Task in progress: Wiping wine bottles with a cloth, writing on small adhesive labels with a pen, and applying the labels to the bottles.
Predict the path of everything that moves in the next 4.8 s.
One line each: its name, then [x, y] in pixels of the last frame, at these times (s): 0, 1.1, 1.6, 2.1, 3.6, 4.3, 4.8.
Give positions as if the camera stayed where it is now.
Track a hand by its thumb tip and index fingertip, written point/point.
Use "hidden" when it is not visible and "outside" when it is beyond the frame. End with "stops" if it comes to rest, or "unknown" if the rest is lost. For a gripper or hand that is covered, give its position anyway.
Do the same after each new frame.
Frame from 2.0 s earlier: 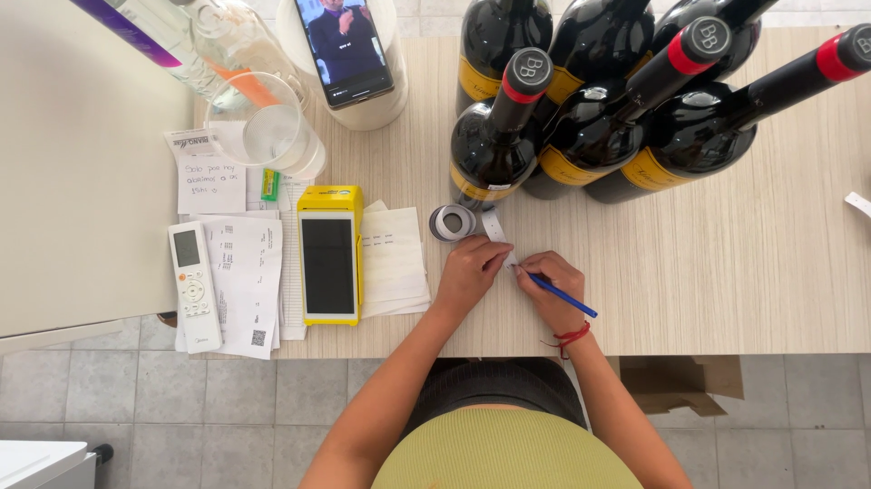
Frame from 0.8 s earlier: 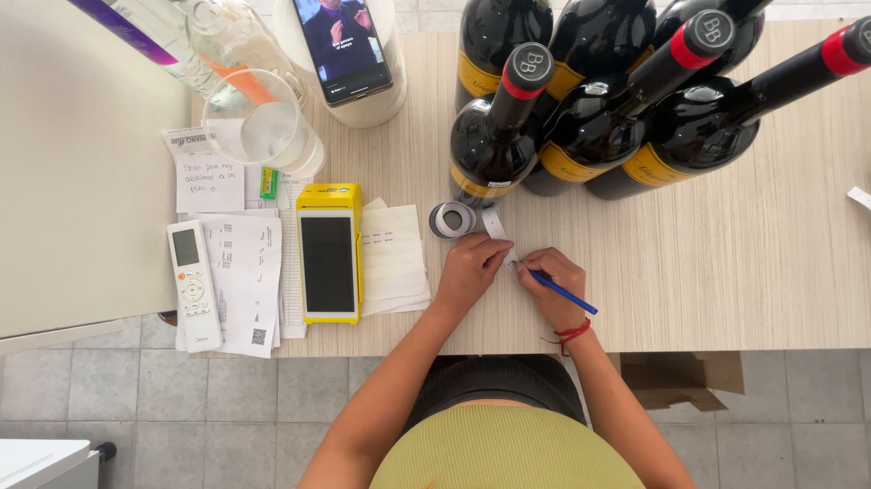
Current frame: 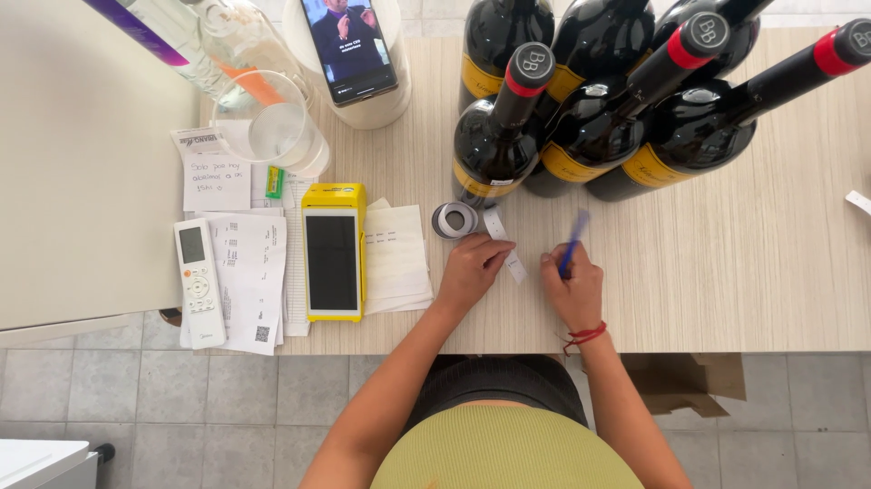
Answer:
blue pen: [572, 244] hidden [516, 317] stops
small white price sticker: hidden [505, 262] [595, 215] [602, 158] stops
left hand: [505, 247]/[513, 247] [502, 246]/[497, 224] [494, 247]/[491, 228] [496, 255]/[496, 234] stops
right hand: [548, 255]/[551, 266] [502, 261]/[504, 257] [581, 215]/[585, 218] [610, 159]/[614, 158] [601, 156]/[633, 162] [620, 146]/[651, 152] [607, 149]/[643, 150]

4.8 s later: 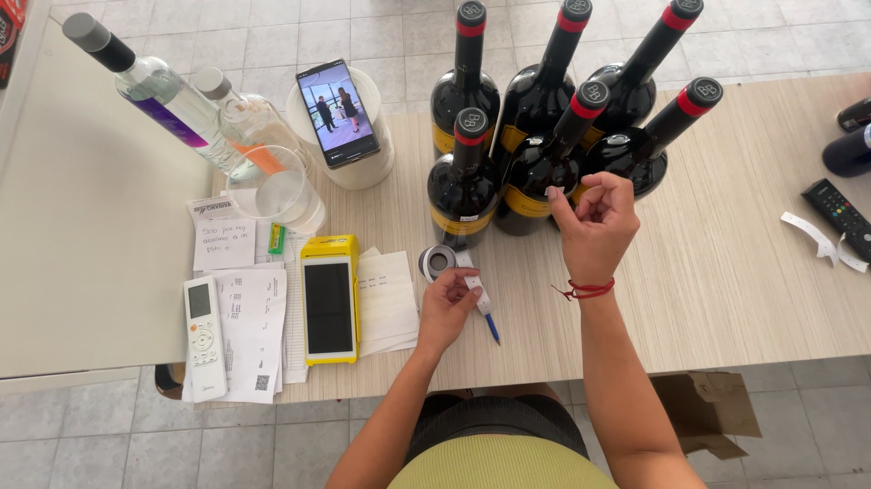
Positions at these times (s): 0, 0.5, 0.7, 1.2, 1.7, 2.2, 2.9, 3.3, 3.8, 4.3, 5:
blue pen: [490, 321] [490, 321] [490, 321] [490, 321] [516, 278] [504, 323] [524, 292] [510, 282] [500, 271] stops
left hand: [478, 291]/[477, 272] [476, 293]/[476, 275] [476, 294]/[476, 276] [474, 293]/[475, 276] [487, 308]/[479, 278] [487, 294]/[486, 270] [485, 282]/[495, 273] stops
right hand: [556, 185]/[585, 183] [554, 183]/[583, 182] [545, 195]/[575, 193] [486, 323]/[503, 310] [531, 300]/[534, 296] [501, 294]/[504, 302] [531, 289]/[518, 288] [498, 308]/[499, 302] [491, 299]/[497, 305] stops

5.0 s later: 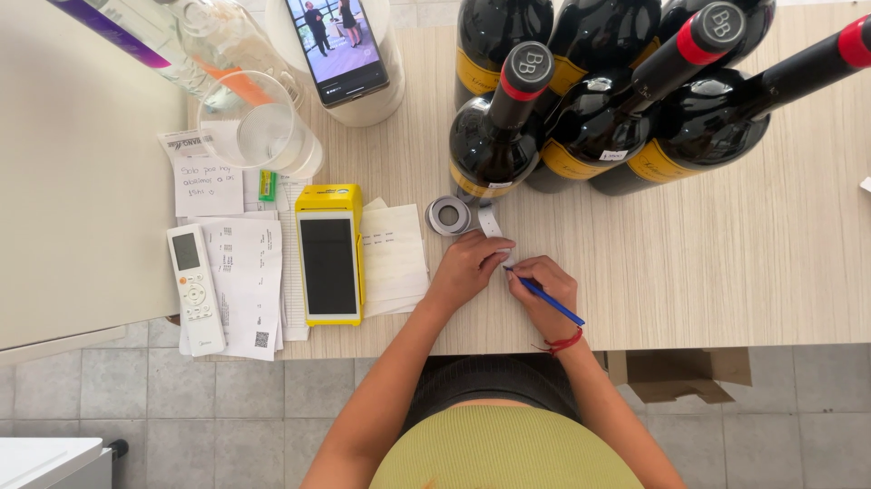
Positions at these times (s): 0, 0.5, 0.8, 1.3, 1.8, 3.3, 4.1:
blue pen: [546, 297] [548, 297] [549, 297] [551, 296] [551, 297] [523, 224] [522, 211]
left hand: [505, 254]/[515, 244] [506, 253]/[516, 245] [505, 253]/[515, 245] [505, 253]/[515, 244] [505, 253]/[515, 244] [497, 252]/[505, 237] [468, 240]/[461, 210]

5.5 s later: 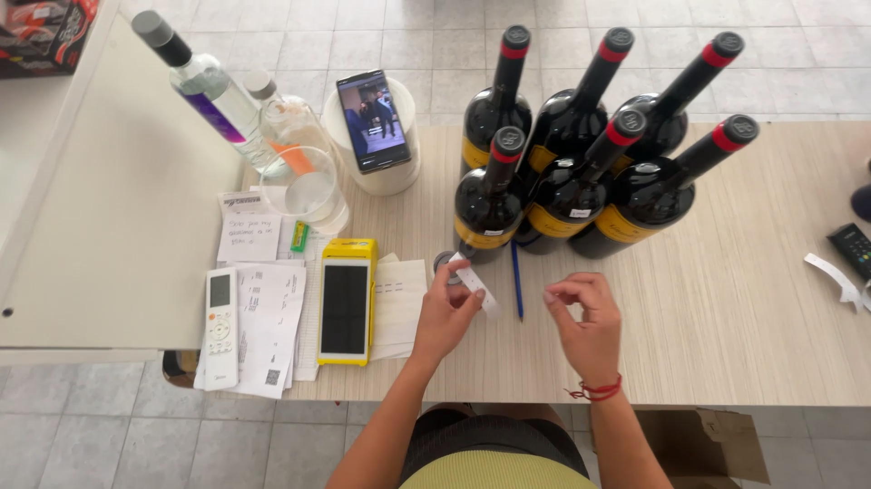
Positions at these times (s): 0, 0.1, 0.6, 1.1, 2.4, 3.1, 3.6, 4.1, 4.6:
dark wine bottle with yellow label: [648, 198] [648, 198] [648, 198] [648, 198] [659, 193] [671, 201] [682, 201] [675, 199] [675, 199]
small white price sticker: [550, 295] [579, 289] [668, 242] [671, 211] [687, 214] stops
left hand: [484, 293]/[469, 263] [488, 299]/[478, 269] [545, 295]/[548, 287] [590, 277]/[596, 273] [611, 258]/[638, 230] [536, 325]/[544, 315] [515, 342]/[527, 332] [463, 323]/[468, 313] [460, 300]/[462, 301]
right hand: [544, 291]/[547, 292] [573, 287]/[578, 288] [664, 247]/[669, 245] [664, 216]/[674, 218] [621, 236]/[697, 186] [608, 240]/[675, 209] [612, 253]/[663, 227] [556, 294]/[577, 279] [524, 303]/[529, 306]

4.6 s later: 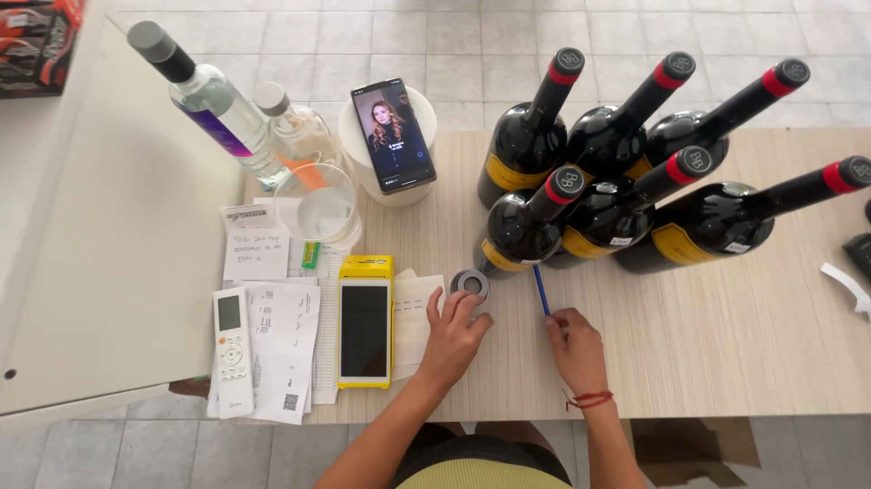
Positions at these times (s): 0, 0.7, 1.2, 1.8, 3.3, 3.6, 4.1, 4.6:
blue pen: [542, 293] [538, 393] [549, 384] [546, 392] [548, 377] [547, 376] [544, 375] [590, 370]
left hand: [485, 320]/[488, 320] [491, 330]/[504, 338] [508, 331]/[516, 332] [503, 321]/[525, 326] [524, 350]/[529, 334] [524, 350]/[527, 332] [522, 349]/[525, 337] [520, 349]/[524, 338]
right hand: [548, 319]/[552, 321] [516, 349]/[520, 350] [523, 343]/[526, 338] [538, 352]/[540, 354] [536, 347]/[545, 351] [535, 347]/[543, 349] [536, 346]/[544, 349] [572, 334]/[564, 338]

